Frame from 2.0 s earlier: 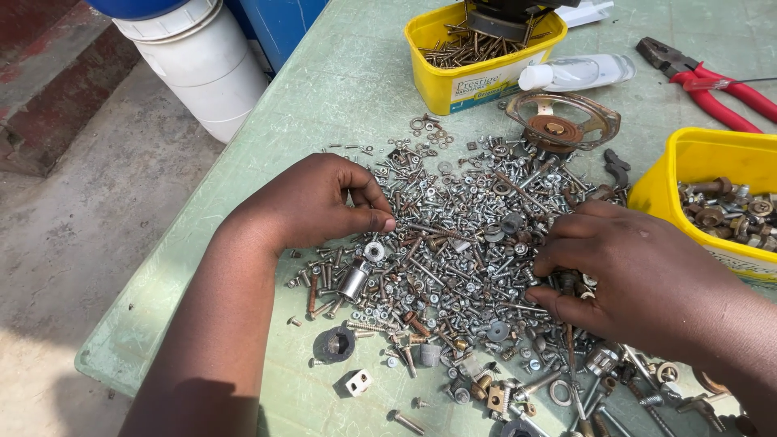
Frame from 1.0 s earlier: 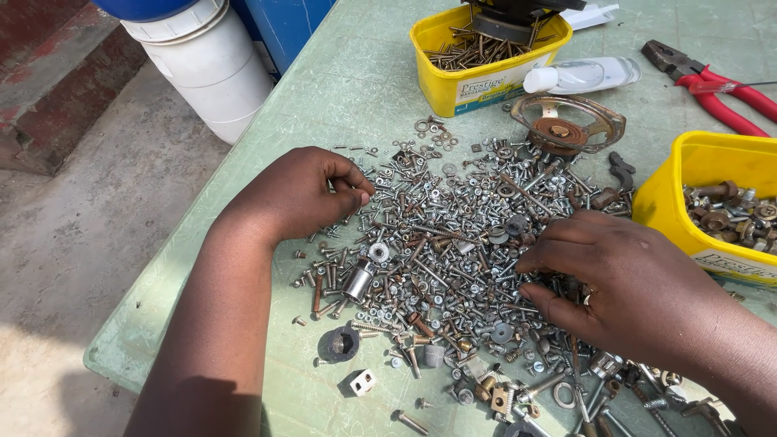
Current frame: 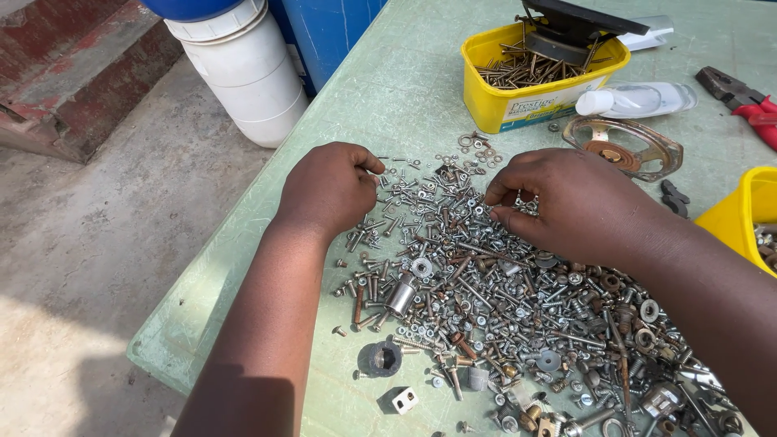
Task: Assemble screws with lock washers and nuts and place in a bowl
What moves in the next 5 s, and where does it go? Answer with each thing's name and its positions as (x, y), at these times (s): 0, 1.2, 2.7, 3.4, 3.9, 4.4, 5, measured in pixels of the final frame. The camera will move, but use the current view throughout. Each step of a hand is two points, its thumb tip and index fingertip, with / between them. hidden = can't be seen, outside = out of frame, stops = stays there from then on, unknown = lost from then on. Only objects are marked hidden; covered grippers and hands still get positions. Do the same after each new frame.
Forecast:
small silver machine screw: hidden hidden (391, 177) (495, 187) (526, 203) (530, 195) (523, 202)
left hand: (359, 180)/(382, 176) (381, 194)/(388, 183) (387, 180)/(389, 181) (484, 194)/(482, 189) (518, 215)/(513, 211) stops
right hand: (497, 214)/(493, 205) (439, 183)/(431, 180) (511, 215)/(501, 208) (528, 213)/(521, 197) (531, 209)/(526, 191) (538, 205)/(531, 178) (536, 201)/(523, 181)

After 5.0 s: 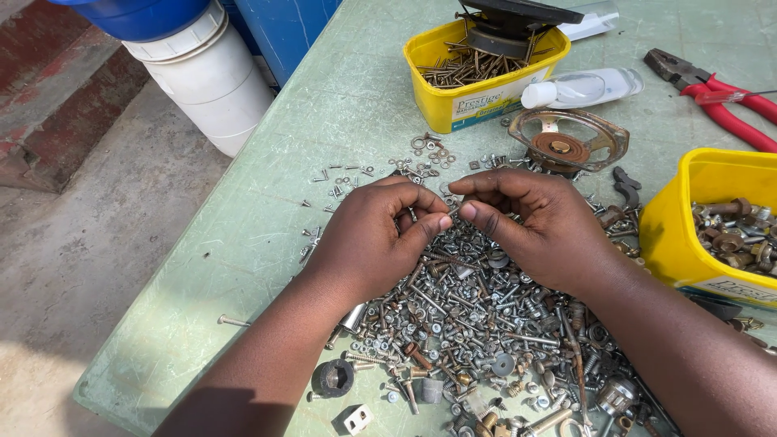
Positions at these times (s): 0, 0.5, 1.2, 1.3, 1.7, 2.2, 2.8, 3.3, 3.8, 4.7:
small silver machine screw: (453, 212) (460, 214) (454, 221) (451, 222) (437, 206) hidden hidden hidden hidden hidden
left hand: (446, 220)/(444, 220) (447, 224)/(445, 219) (440, 217)/(434, 232) (442, 217)/(438, 230) (423, 216)/(424, 215) (418, 249)/(420, 245) (380, 210)/(384, 209) (392, 254)/(387, 252) (411, 250)/(413, 244) (415, 256)/(415, 238)
right hand: (464, 210)/(453, 190) (460, 224)/(454, 208) (455, 230)/(449, 212) (456, 234)/(453, 221) (475, 225)/(463, 210) (471, 223)/(461, 217) (475, 212)/(472, 198) (495, 226)/(485, 209) (501, 262)/(489, 241) (506, 299)/(485, 290)

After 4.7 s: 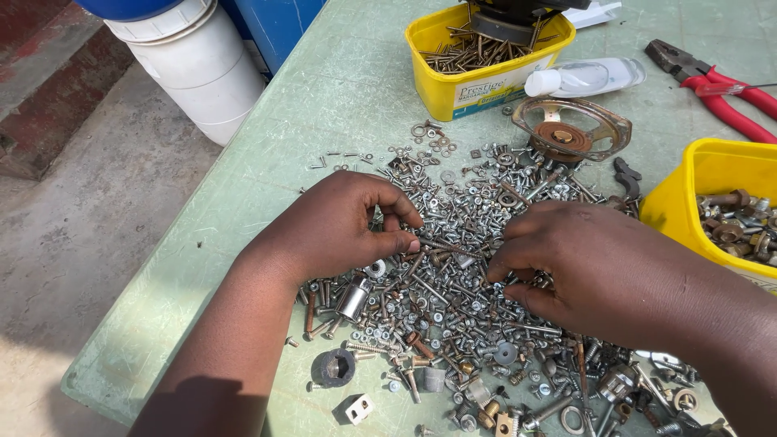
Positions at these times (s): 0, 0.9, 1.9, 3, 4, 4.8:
left hand: (418, 249)/(418, 232) (444, 281)/(449, 264) (451, 281)/(459, 261) (392, 233)/(392, 230) (402, 253)/(401, 246) (361, 255)/(369, 251)
right hand: (509, 294)/(488, 285) (538, 299)/(507, 278) (530, 267)/(501, 257) (502, 308)/(482, 303) (506, 329)/(492, 329) (517, 296)/(515, 302)

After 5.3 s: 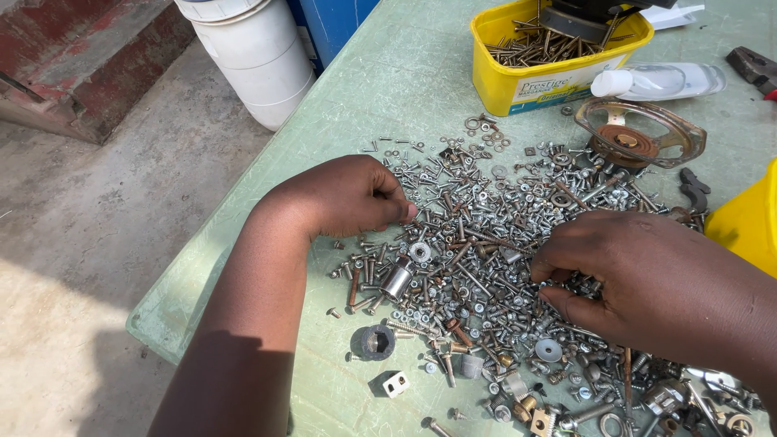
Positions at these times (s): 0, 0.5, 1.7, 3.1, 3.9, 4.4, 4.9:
left hand: (416, 214)/(387, 232) (395, 188)/(382, 212) (388, 195)/(401, 202) (391, 154)/(387, 165) (373, 164)/(385, 154) (366, 152)/(381, 148) (363, 152)/(378, 141)
right hand: (543, 299)/(535, 289) (540, 291)/(531, 283) (554, 284)/(528, 271) (486, 201)/(473, 197) (410, 183)/(400, 184) (398, 190)/(389, 186) (388, 203)/(393, 202)

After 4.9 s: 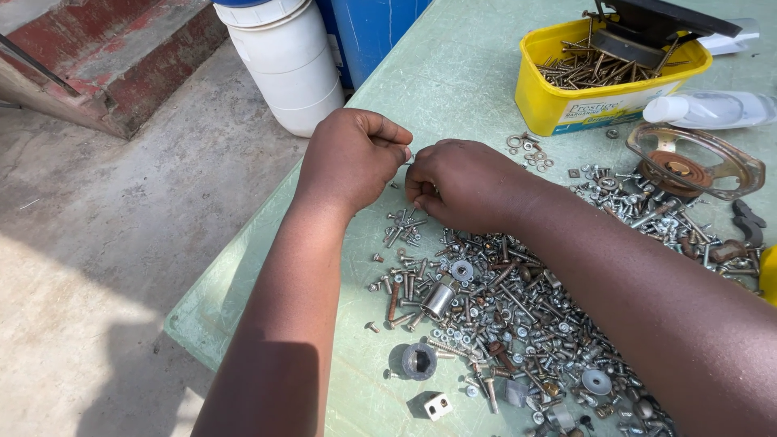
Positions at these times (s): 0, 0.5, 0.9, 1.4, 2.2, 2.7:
short thin silver screw: (419, 153) (421, 152) (411, 160) (432, 172) (504, 175) (517, 180)
tiny silver nut: hidden hidden hidden (516, 178) (516, 196) (526, 189)
left hand: (397, 153)/(412, 143) (404, 161)/(412, 153) (389, 166)/(404, 161) (415, 184)/(425, 175) (490, 180)/(503, 166) (517, 186)/(522, 173)
right hand: (416, 204)/(421, 203) (483, 166)/(463, 147) (514, 164)/(501, 155) (535, 175)/(524, 176) (519, 199)/(520, 192) (527, 198)/(530, 177)

